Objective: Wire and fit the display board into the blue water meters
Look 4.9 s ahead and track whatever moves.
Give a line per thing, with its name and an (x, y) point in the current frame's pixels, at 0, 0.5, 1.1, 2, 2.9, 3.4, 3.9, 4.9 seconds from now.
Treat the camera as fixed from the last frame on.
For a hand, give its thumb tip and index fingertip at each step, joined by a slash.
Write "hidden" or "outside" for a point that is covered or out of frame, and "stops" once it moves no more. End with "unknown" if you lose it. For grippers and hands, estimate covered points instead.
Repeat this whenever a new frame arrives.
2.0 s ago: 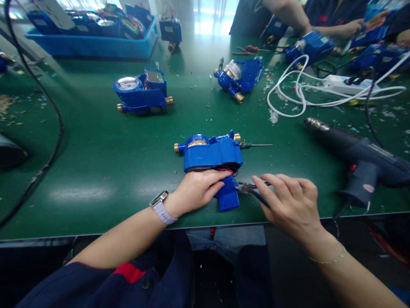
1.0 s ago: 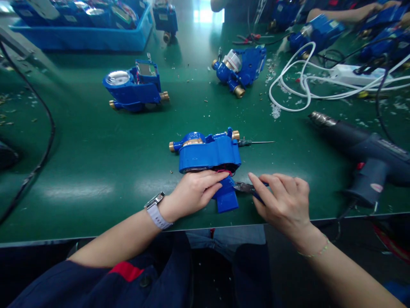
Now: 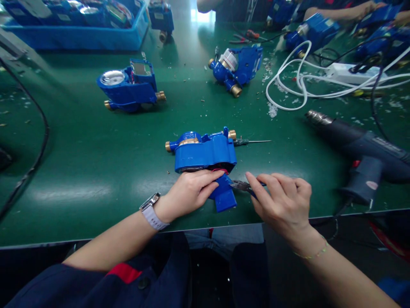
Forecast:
blue-handled cutting pliers: (247, 187) (263, 188) (295, 206) (296, 203) (244, 203) (239, 204) stops
blue display board housing with wires: (223, 194) (223, 191) (230, 188) (229, 187) (210, 203) stops
left hand: (218, 183)/(225, 172) (218, 186)/(224, 174) (215, 188)/(226, 177) (219, 190)/(217, 179) (218, 192)/(226, 183) (215, 193)/(223, 187) stops
right hand: (252, 186)/(247, 175) (261, 189)/(256, 179) (301, 195)/(277, 186) (301, 206)/(285, 199) (247, 207)/(243, 195) (247, 205)/(237, 195) stops

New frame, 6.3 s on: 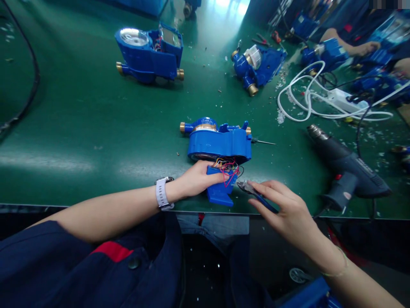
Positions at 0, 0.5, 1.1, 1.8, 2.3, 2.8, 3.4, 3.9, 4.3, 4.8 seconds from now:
blue-handled cutting pliers: (254, 193) (257, 195) (256, 190) (246, 187) (245, 189) (246, 192) (251, 195) (246, 187) (246, 187) (254, 193)
right hand: (253, 198)/(248, 185) (253, 201)/(262, 214) (261, 199)/(257, 193) (268, 197)/(242, 185) (262, 197)/(237, 185) (253, 199)/(237, 186) (250, 203)/(240, 185) (254, 195)/(241, 184) (251, 192)/(241, 180) (247, 199)/(249, 180)

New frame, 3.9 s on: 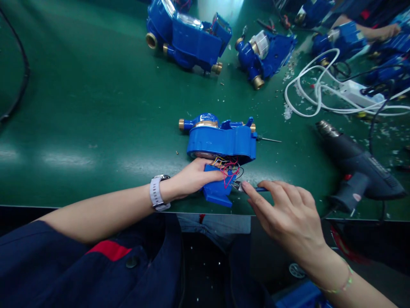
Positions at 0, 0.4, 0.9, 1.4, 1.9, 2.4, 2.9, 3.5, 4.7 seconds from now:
blue-handled cutting pliers: (249, 188) (249, 188) (257, 194) (247, 193) (247, 190) (254, 198) (249, 196) (246, 193) (249, 199)
blue display board housing with wires: (218, 187) (219, 183) (221, 186) (225, 188) (228, 189) (227, 191) (228, 191) (228, 189) (224, 190)
right hand: (257, 197)/(244, 185) (254, 194)/(244, 181) (250, 200)/(252, 181) (245, 199)/(249, 179) (246, 197)/(247, 178) (249, 203)/(251, 182) (249, 203)/(249, 185) (246, 200)/(247, 185) (245, 203)/(243, 185)

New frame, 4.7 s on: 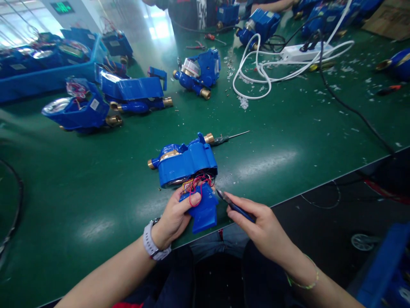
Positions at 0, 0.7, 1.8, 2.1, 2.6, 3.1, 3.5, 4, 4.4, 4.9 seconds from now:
blue-handled cutting pliers: (232, 204) (229, 205) (235, 205) (230, 202) (232, 203) (238, 207) (230, 196) (227, 198) (229, 196) (225, 198)
right hand: (230, 211)/(222, 193) (228, 211)/(220, 194) (235, 210)/(229, 192) (230, 207)/(224, 190) (233, 207)/(228, 191) (242, 211)/(234, 194) (241, 200)/(226, 191) (241, 202)/(224, 193) (241, 200)/(224, 193) (237, 204)/(219, 193)

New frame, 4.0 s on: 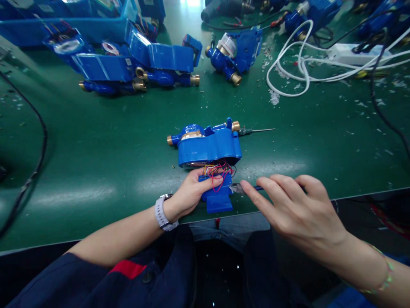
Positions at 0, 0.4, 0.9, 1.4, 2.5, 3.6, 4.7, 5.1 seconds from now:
right hand: (263, 195)/(244, 183) (263, 193)/(244, 183) (261, 196)/(240, 181) (263, 195)/(244, 187) (256, 194)/(240, 183) (256, 189)/(240, 179) (258, 190)/(241, 180) (254, 190)/(244, 181)

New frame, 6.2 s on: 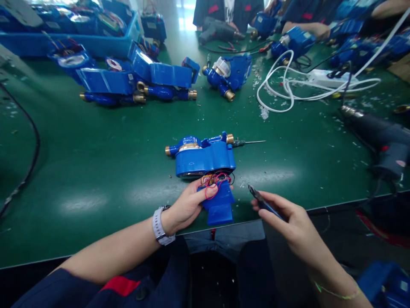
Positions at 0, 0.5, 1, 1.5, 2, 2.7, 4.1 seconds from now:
blue-handled cutting pliers: (261, 200) (245, 189) (239, 189) (248, 197) (244, 207) (247, 211) (240, 204)
blue display board housing with wires: (218, 203) (227, 200) (231, 194) (233, 196) (232, 195) (228, 194) (227, 191)
left hand: (222, 187)/(226, 181) (221, 186)/(226, 179) (218, 198)/(222, 181) (223, 184)/(227, 186) (216, 182)/(225, 183) (218, 190)/(223, 185) (218, 189)/(221, 186)
right hand: (257, 208)/(251, 194) (236, 196)/(236, 185) (238, 195)/(236, 185) (256, 196)/(244, 188) (253, 214)/(245, 202) (254, 218)/(246, 203) (250, 213)/(237, 202)

